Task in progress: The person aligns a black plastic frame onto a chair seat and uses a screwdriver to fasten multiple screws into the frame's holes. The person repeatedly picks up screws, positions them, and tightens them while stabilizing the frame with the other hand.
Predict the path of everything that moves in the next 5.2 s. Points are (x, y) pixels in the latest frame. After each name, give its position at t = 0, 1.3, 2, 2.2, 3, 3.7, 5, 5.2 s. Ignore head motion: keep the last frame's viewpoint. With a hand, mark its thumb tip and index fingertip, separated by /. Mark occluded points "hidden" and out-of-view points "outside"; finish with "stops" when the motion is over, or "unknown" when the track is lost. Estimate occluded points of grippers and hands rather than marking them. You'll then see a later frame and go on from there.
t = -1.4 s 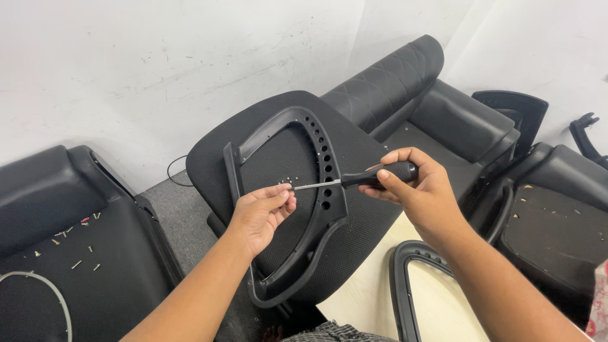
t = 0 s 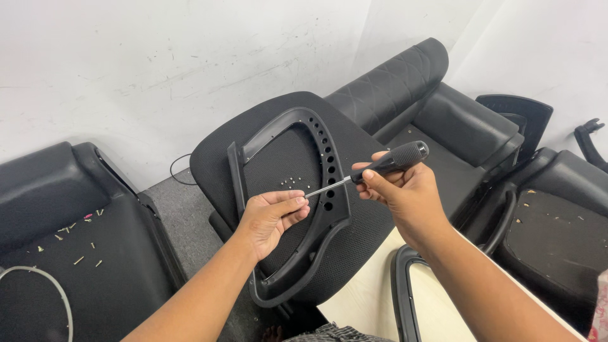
black-handled screwdriver: (369, 172) (325, 166) (323, 165) (320, 166) (318, 170) (312, 169) (320, 161) (321, 163)
left hand: (300, 198)/(302, 195) (309, 250)/(294, 219) (306, 254)/(295, 226) (306, 255)/(294, 225) (299, 253)/(295, 222) (285, 242)/(297, 223) (305, 246)/(298, 223) (306, 245)/(298, 224)
right hand: (370, 171)/(376, 159) (323, 173)/(328, 161) (322, 167)/(331, 143) (326, 168)/(326, 148) (326, 166)/(327, 156) (324, 170)/(314, 159) (339, 165)/(321, 160) (327, 155)/(319, 152)

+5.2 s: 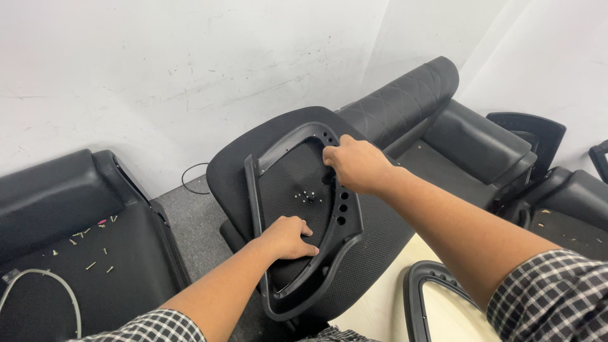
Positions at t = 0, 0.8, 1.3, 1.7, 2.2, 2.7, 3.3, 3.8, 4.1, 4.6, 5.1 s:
black-handled screwdriver: (332, 173) (339, 184) (351, 215) (355, 219) (358, 222) (356, 224) (357, 223) (356, 224) (356, 224) (354, 224) (351, 222)
left hand: (315, 254)/(307, 233) (312, 252)/(306, 230) (308, 246)/(305, 230) (308, 229)/(301, 198) (309, 222)/(299, 192) (308, 221)/(292, 191) (308, 218)/(290, 189) (308, 216)/(291, 192) (306, 215)/(291, 194) (304, 222)/(292, 191) (305, 225)/(289, 195)
right hand: (338, 164)/(330, 162) (336, 187)/(349, 178) (356, 223)/(370, 231) (358, 228)/(367, 236) (362, 232)/(371, 240) (360, 233)/(368, 240) stops

